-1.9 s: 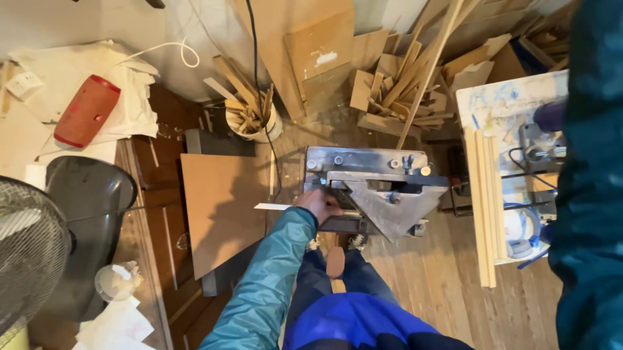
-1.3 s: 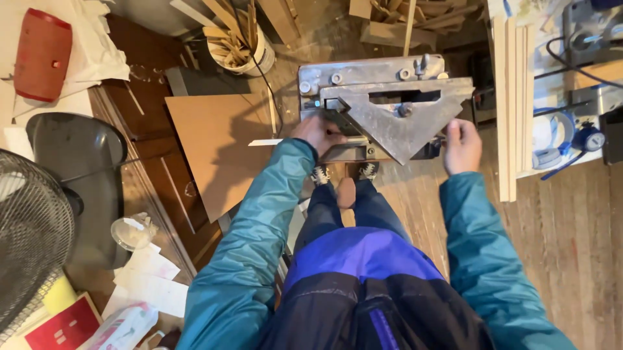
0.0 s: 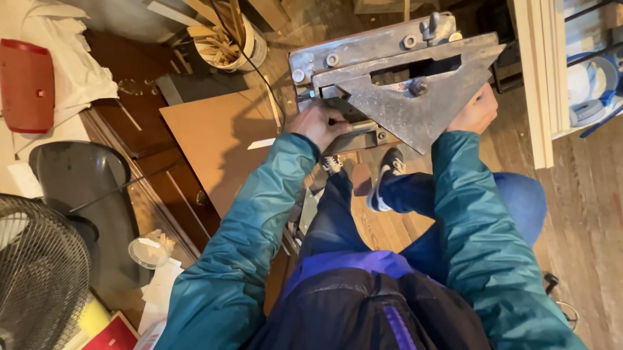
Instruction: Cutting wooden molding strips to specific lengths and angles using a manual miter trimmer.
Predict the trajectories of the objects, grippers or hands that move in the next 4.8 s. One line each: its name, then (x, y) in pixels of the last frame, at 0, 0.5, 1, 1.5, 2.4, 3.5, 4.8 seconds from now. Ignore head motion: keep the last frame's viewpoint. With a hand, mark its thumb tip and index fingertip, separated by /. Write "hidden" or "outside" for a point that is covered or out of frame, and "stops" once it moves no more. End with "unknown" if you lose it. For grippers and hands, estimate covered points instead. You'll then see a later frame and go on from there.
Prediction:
short mitered wood strip: (310, 135) (307, 133) (310, 135) (311, 135) (309, 130) (311, 133) (285, 169)
left hand: (349, 127)/(343, 122) (350, 127)/(345, 123) (352, 126)/(346, 121) (351, 126)/(344, 121) (351, 125)/(344, 120) (352, 125)/(348, 121) (282, 154)/(286, 151)

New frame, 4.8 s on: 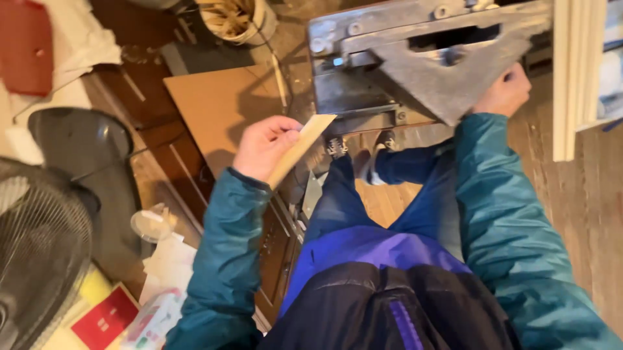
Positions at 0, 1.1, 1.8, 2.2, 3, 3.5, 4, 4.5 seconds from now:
short mitered wood strip: (299, 150) (354, 186) (396, 206) (386, 211) (392, 183) (429, 201) (453, 203) (420, 221)
short mitered wood strip: (302, 152) (359, 185) (401, 205) (394, 207) outside outside outside (445, 191)
left hand: (296, 134)/(301, 130) (320, 168)/(338, 163) (409, 216)/(407, 191) (405, 221)/(412, 201) (408, 198)/(412, 189) (439, 211)/(439, 206) (468, 200)/(467, 178) (452, 210)/(453, 198)
right hand: (499, 55)/(493, 61) (406, 216)/(390, 215) (426, 248)/(417, 245) (418, 237)/(412, 230) outside outside outside (469, 194)/(463, 185)

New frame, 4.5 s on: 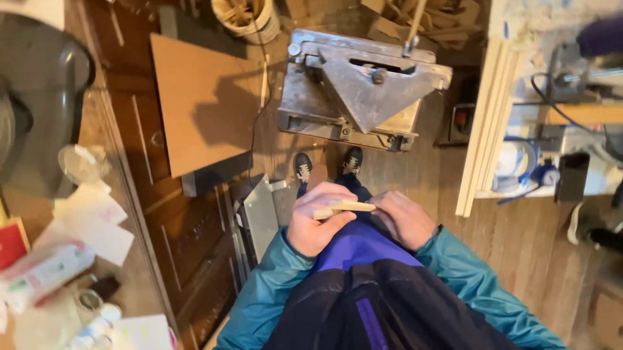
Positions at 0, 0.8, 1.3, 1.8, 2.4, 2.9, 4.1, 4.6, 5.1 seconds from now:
short mitered wood strip: (324, 213) (298, 187) (333, 209) (343, 210) (394, 182) (393, 196) (348, 214) (321, 227) (245, 298)
short mitered wood strip: (358, 206) (347, 201) (375, 222) (384, 220) (432, 177) (477, 118) (474, 127) stops
long wood molding strip: (417, 19) (417, 19) (417, 19) (417, 19) (417, 19) (417, 19) hidden hidden (448, 299)
bundle of wood molding strips: (488, 122) (488, 122) (496, 86) (525, 81) (516, 120) stops
left hand: (351, 211)/(352, 201) (339, 201)/(339, 193) (368, 220)/(367, 215) (377, 218)/(377, 212) (404, 200)/(398, 177) (387, 211)/(386, 196) (349, 226)/(349, 213) (316, 241)/(320, 227) (257, 262)/(256, 250)
right hand: (375, 213)/(372, 204) (384, 228)/(389, 213) (474, 133)/(496, 115) (505, 128)/(522, 109) (436, 190)/(436, 183) (477, 126)/(480, 120) unknown

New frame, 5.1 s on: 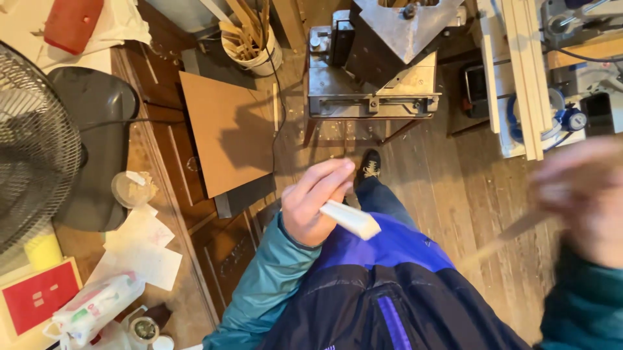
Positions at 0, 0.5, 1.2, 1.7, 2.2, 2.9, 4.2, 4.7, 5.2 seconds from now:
short mitered wood strip: (346, 218) (314, 191) (350, 197) (350, 191) (339, 191) (293, 139) (282, 95) (283, 104) (326, 98)
long wood molding strip: (526, 224) (389, 185) (423, 211) (444, 213) (437, 205) (441, 143) (433, 96) (428, 113) (469, 115)
left hand: (349, 185)/(349, 166) (313, 175)/(334, 151) (357, 189)/(364, 169) (356, 184)/(357, 174) (346, 184)/(345, 180) (297, 135)/(302, 128) (286, 96)/(287, 87) (286, 103)/(288, 93) (329, 106)/(329, 94)
right hand: (588, 189)/(533, 194) (467, 227)/(481, 256) (459, 219)/(475, 253) (447, 213)/(453, 228) (442, 208)/(449, 212) (474, 148)/(491, 148) (420, 96)/(422, 83) (417, 113)/(421, 101) (431, 107)/(435, 100)

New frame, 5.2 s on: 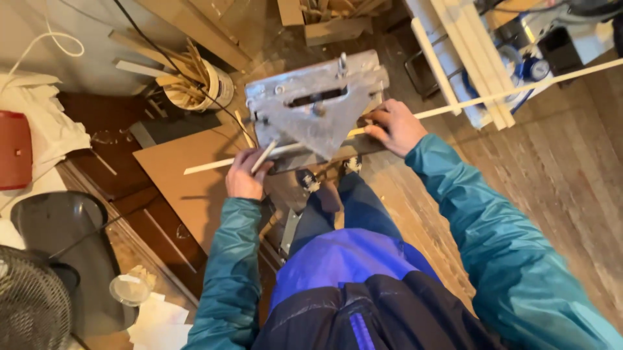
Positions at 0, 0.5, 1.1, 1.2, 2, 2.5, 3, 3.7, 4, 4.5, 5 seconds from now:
short mitered wood strip: (263, 157) (262, 160) (263, 153) (263, 150) (270, 142) (269, 142) (270, 147) (244, 162) (246, 160) (250, 157) (244, 162)
long wood molding strip: (414, 117) (420, 115) (421, 114) (422, 110) (381, 124) (378, 125) (381, 129) (353, 137) (348, 137) (330, 142) (309, 151)
bundle of wood molding strips: (475, 58) (455, 10) outside outside hidden hidden hidden hidden hidden hidden hidden
left hand: (269, 164)/(264, 152) (272, 159)/(267, 150) (276, 155)/(269, 147) (276, 153)/(268, 145) (275, 152)/(264, 146) (275, 157)/(266, 148) (274, 159)/(264, 150) (262, 155)/(260, 144) (275, 161)/(266, 152) (281, 162)/(273, 151) (176, 184)/(166, 176)
right hand: (370, 128)/(372, 118) (456, 65)/(494, 42) (484, 16)/outside (493, 8)/outside (490, 93)/(501, 74) (540, 168)/(553, 150) unknown

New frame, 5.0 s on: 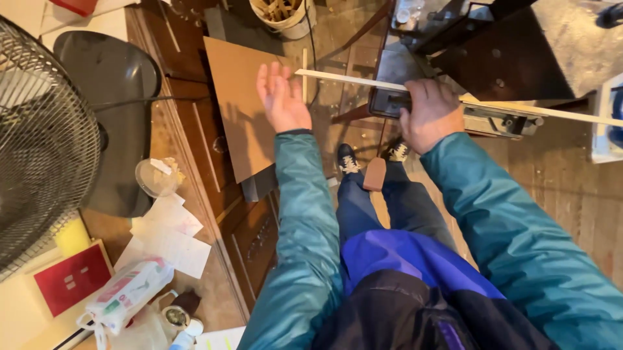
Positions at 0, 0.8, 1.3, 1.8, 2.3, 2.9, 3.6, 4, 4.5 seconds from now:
long wood molding strip: (467, 99) (455, 100) (454, 100) (456, 100) (469, 102) (480, 103) (486, 106) stops
left hand: (280, 79)/(270, 66) (304, 80)/(299, 70) (303, 76)/(300, 70) (293, 77)/(295, 70) (393, 81)/(392, 71) (401, 85)/(397, 79) stops
right hand: (406, 112)/(410, 84) (397, 111)/(399, 85) (398, 110)/(399, 84) (395, 111)/(405, 79) (394, 114)/(414, 72) (395, 117)/(415, 75) (463, 178)/(474, 159) (423, 141)/(446, 109) (404, 140)/(413, 111)

